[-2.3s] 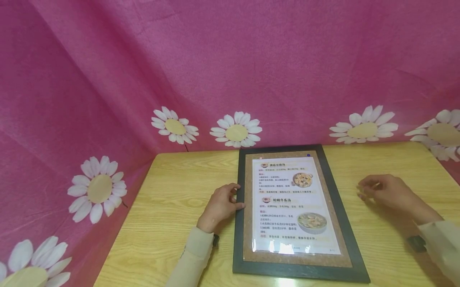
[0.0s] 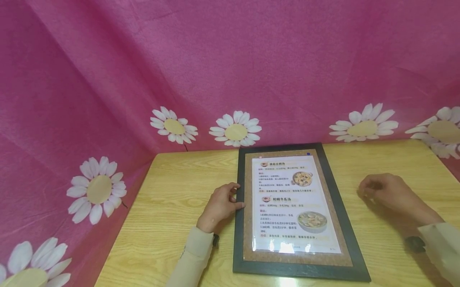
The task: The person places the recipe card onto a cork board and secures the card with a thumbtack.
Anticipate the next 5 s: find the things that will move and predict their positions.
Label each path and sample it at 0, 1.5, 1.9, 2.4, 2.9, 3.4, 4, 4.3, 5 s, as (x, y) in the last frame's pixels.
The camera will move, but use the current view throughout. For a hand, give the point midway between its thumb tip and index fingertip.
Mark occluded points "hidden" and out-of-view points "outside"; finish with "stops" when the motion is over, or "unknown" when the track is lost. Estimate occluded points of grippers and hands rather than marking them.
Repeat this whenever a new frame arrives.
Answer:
small pale thumbtack: (359, 194) (336, 217) (330, 231) (331, 239) hidden hidden hidden hidden hidden
right hand: (358, 191) (334, 213) (330, 227) (329, 235) (328, 244) (337, 251) (338, 248) (331, 247) (333, 247)

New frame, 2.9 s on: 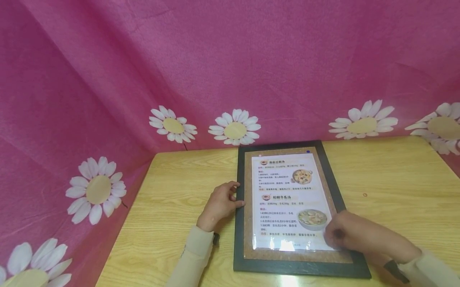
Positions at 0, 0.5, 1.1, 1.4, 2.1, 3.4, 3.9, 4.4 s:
right hand: (329, 242) (337, 248) (338, 246) (331, 245) (334, 245) (331, 216) (341, 201) (350, 195)

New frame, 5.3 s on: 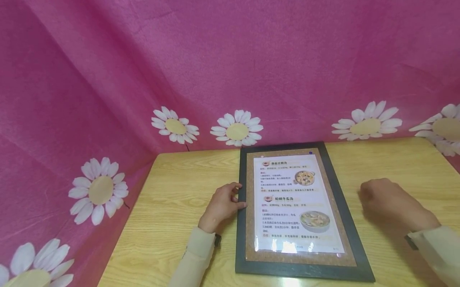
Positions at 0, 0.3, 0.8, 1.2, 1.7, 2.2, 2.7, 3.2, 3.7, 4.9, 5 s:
small red thumbtack: hidden hidden hidden hidden hidden (356, 200) (350, 196) (336, 198) (320, 199) (276, 225) (273, 228)
right hand: (358, 197) (362, 196) (361, 196) (361, 196) (358, 199) (352, 199) (350, 195) (336, 196) (320, 198) (278, 224) (276, 226)

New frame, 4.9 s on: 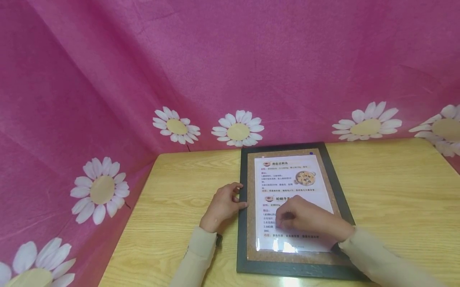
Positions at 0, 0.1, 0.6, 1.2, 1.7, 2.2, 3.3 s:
small red thumbtack: (277, 224) (274, 228) hidden hidden hidden hidden (270, 253)
right hand: (279, 223) (277, 226) (272, 237) (271, 245) stops

